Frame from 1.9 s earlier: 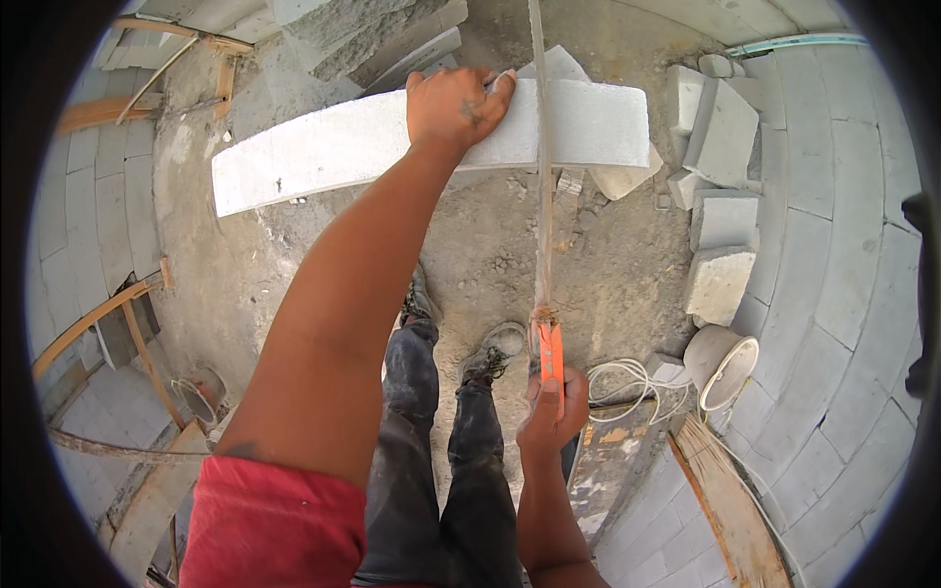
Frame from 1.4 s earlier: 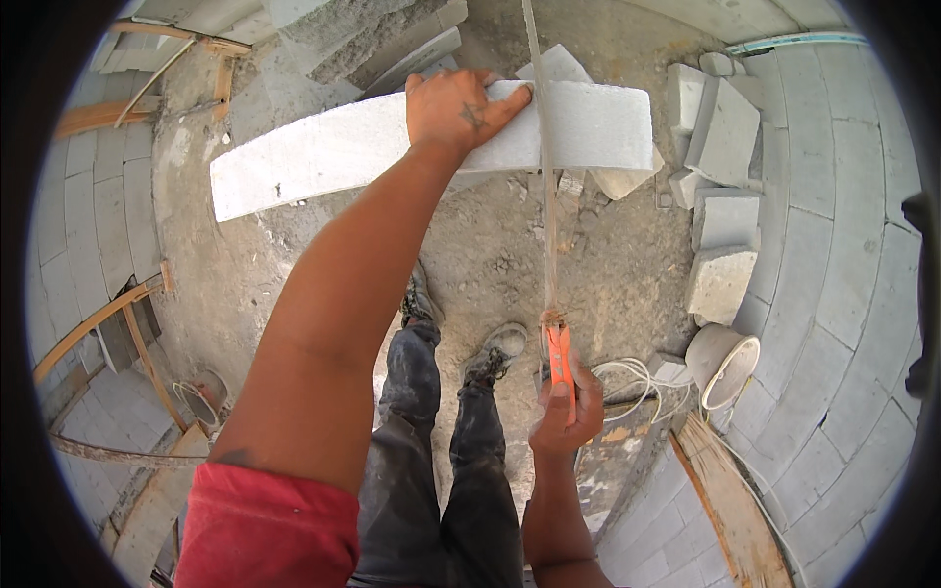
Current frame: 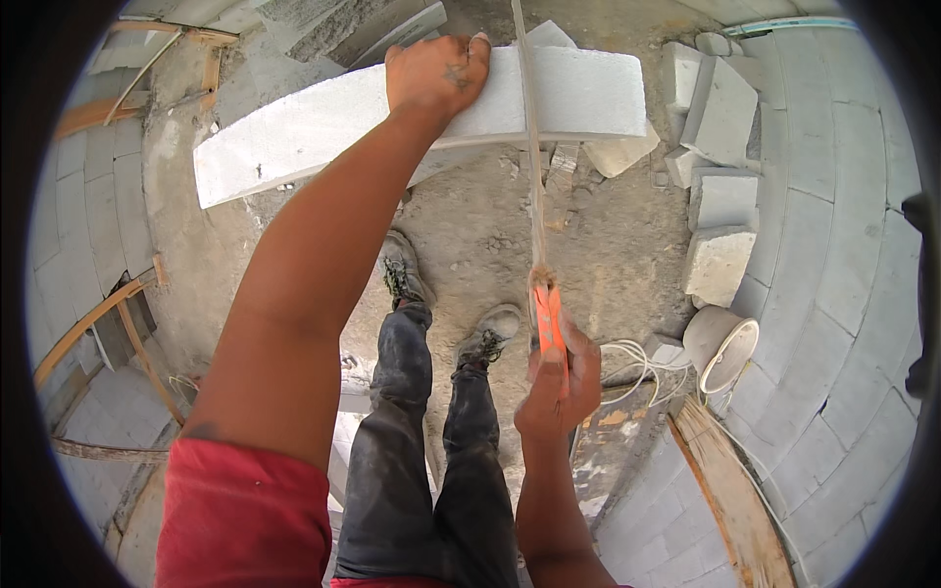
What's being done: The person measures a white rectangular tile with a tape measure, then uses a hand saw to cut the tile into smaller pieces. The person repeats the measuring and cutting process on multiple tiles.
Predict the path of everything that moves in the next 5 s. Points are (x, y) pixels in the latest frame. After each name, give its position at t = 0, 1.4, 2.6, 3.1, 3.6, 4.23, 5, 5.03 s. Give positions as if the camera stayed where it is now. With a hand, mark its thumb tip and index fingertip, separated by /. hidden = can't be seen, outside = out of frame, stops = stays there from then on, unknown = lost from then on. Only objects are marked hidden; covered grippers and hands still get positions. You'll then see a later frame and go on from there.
hand saw with orange handle: (537, 213) (535, 187) (539, 168) (540, 167) (538, 199) (544, 213) (546, 251) (545, 246)
right hand: (555, 351)/(562, 316) (566, 351)/(569, 323) (564, 327)/(562, 299) (568, 328)/(571, 299) (568, 375)/(572, 342) (577, 386)/(581, 352) (570, 378)/(576, 340) (571, 383)/(578, 344)

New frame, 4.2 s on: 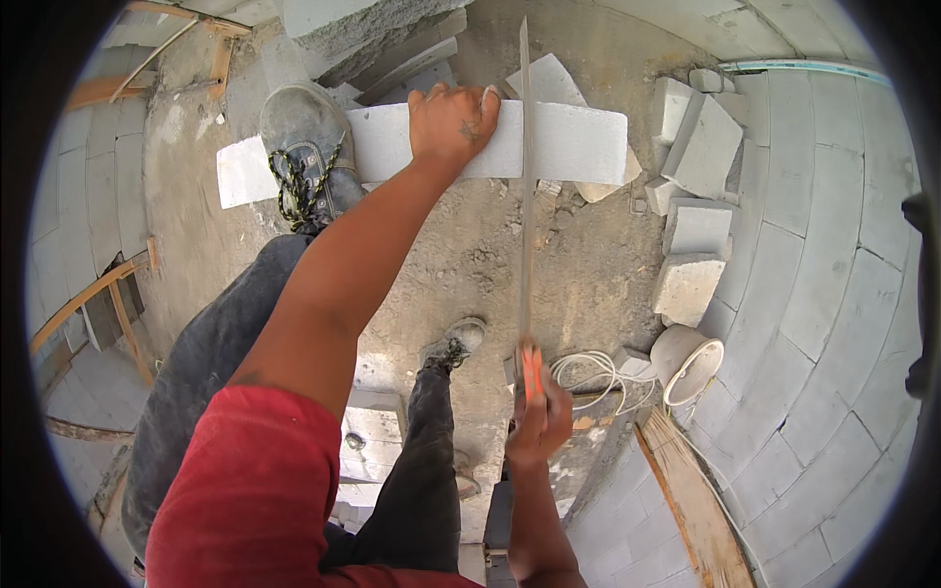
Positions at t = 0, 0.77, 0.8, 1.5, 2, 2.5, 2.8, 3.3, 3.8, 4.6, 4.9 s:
long white concrete block: (403, 140) (402, 133) (401, 132) (401, 135) (403, 137) (406, 136) (406, 136) (406, 135) (406, 136) (406, 132) (400, 118)
hand saw with orange handle: (526, 247) (528, 276) (527, 272) (535, 214) (534, 225) (535, 254) (537, 175) (538, 205) (539, 236) (544, 179) (654, 362)
left hand: (495, 92)/(478, 107) (494, 88)/(476, 103) (495, 88)/(477, 103) (494, 93)/(474, 107) (496, 90)/(480, 100) (496, 88)/(478, 103) (497, 88)/(484, 97) (499, 89)/(486, 99) (496, 83)/(484, 92) (495, 85)/(479, 94) (494, 75)/(471, 71)
right hand: (544, 388)/(549, 361) (539, 381)/(546, 351) (539, 386)/(547, 354) (545, 342)/(549, 316) (547, 371)/(553, 348) (549, 391)/(552, 367) (550, 327)/(550, 308) (547, 350)/(548, 330) (556, 383)/(556, 355) (553, 303)/(557, 282) (592, 504)/(597, 468)

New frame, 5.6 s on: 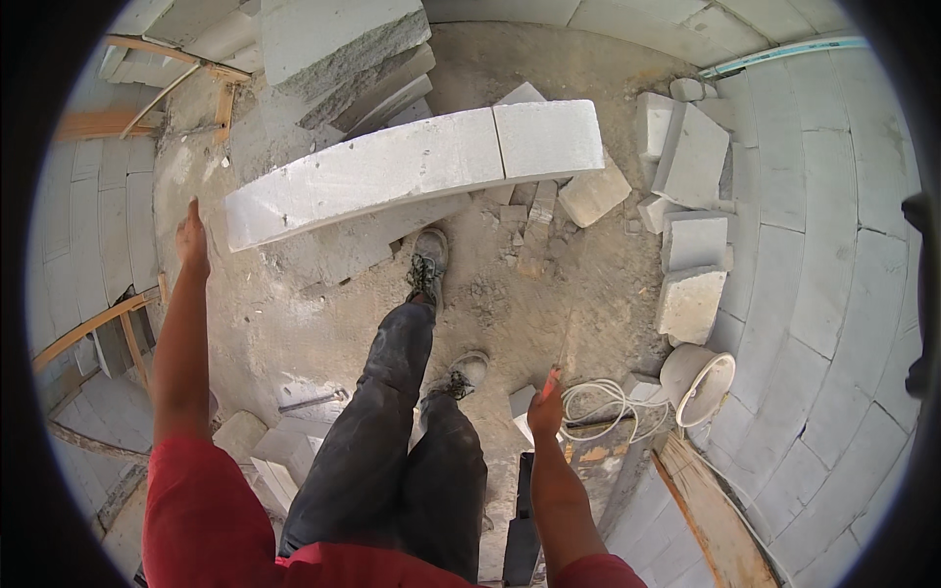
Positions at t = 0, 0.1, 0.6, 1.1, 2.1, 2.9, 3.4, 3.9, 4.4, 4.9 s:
long white concrete block: (412, 165) (412, 165) (423, 191) (419, 196) (429, 175) (428, 156) (444, 163) (424, 172) (411, 175) (413, 174)
hand saw with orange handle: (569, 331) (561, 326) (508, 273) (508, 273) (508, 273) (528, 328) (567, 344) (552, 273) (510, 224) (508, 228)
left hand: (198, 195)/(196, 207) (203, 201)/(213, 228) (263, 200)/(281, 216) (256, 209)/(280, 223) (210, 218)/(230, 210) (362, 124)/(354, 87) (443, 109)/(420, 108) (468, 122)/(452, 116) (482, 134)/(452, 121) (483, 134)/(451, 119)
right hand: (539, 394)/(555, 380) (538, 399)/(551, 386) (575, 115)/(586, 148) (574, 142)/(569, 183) (624, 134)/(583, 131) (469, 385)/(490, 380) (548, 407)/(546, 407) (544, 411)/(528, 396) (522, 327)/(508, 328) (523, 335)/(509, 340)

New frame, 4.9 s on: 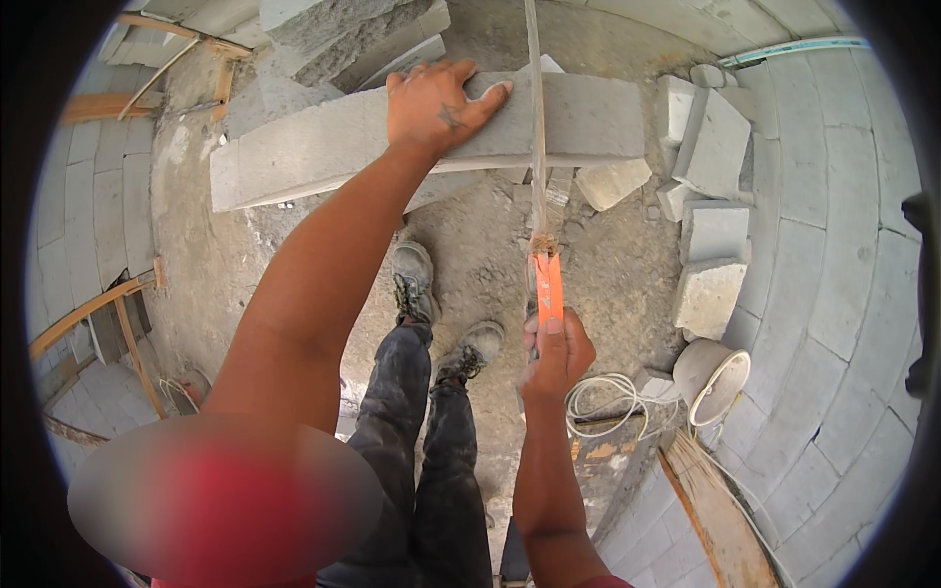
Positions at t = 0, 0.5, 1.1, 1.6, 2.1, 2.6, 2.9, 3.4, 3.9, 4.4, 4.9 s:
hand saw with orange handle: (540, 191) (541, 216) (542, 209) (543, 196) (544, 199) (543, 205) (544, 201) (534, 239) (536, 224) (534, 266) (537, 281)
left hand: (505, 92)/(468, 77) (518, 81)/(470, 71) (517, 87)/(469, 66) (515, 90)/(468, 71) (515, 89)/(469, 69) (507, 77)/(471, 71) (507, 80)/(476, 70) (476, 163)/(475, 76) stops
right hand: (549, 323)/(531, 329) (559, 373)/(556, 343) (566, 357)/(571, 317) (574, 346)/(578, 306) (567, 349)/(571, 309) (571, 342)/(575, 303) (566, 337)/(567, 297) (553, 394)/(556, 367) (555, 397)/(558, 371) (551, 419)/(551, 391) (560, 418)/(559, 391)

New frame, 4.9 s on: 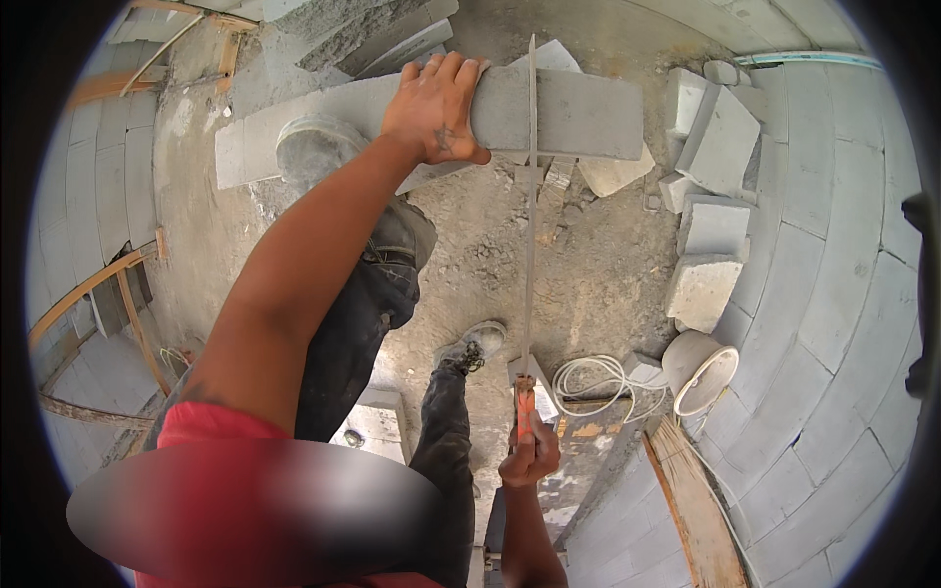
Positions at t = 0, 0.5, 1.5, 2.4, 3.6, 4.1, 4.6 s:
hand saw with orange handle: (529, 268) (534, 246) (535, 209) (541, 208) (542, 187) (545, 201) (543, 254)
right hand: (541, 401)/(542, 375) (544, 379)/(544, 354) (553, 364)/(549, 346) (561, 360)/(562, 333) (549, 348)/(548, 329) (556, 354)/(557, 331) (556, 383)/(558, 359)

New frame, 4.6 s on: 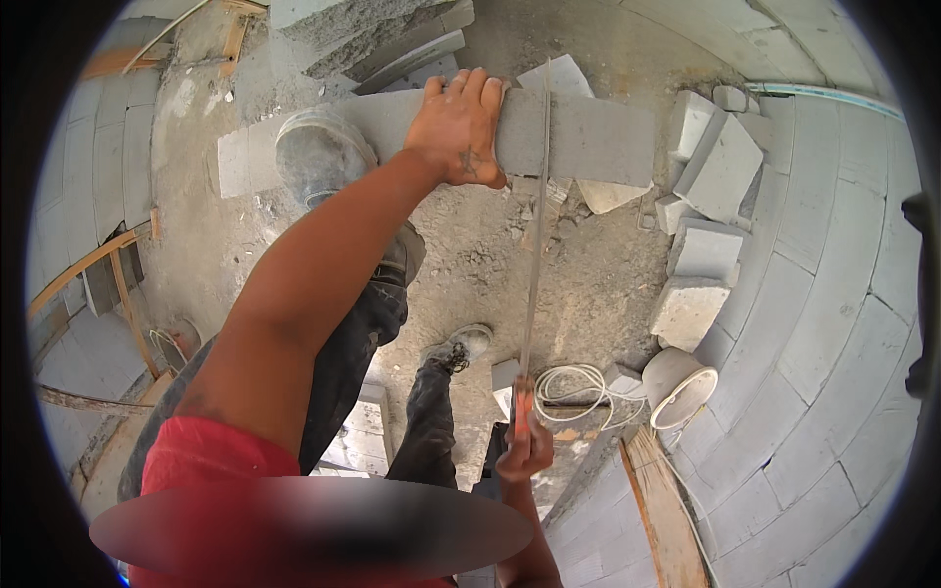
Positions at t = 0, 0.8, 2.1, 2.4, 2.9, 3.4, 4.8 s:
long white concrete block: (435, 132) (434, 134) (432, 122) (437, 133) (440, 170) (450, 194) (423, 218)
hand saw with orange handle: (535, 279) (539, 247) (604, 356) (642, 257) (614, 229) hidden hidden
left hand: (488, 170)/(495, 85) (487, 161)/(493, 80) (489, 160)/(498, 74) (497, 175)/(501, 82) (211, 150)/(222, 196) (244, 204)/(274, 217) (245, 190)/(262, 194)
right hand: (537, 405)/(541, 382) (540, 391)/(542, 370) (595, 426)/(593, 416) (669, 260)/(652, 260) (664, 136)/(621, 192) (643, 158)/(617, 196) (583, 248)/(563, 245)

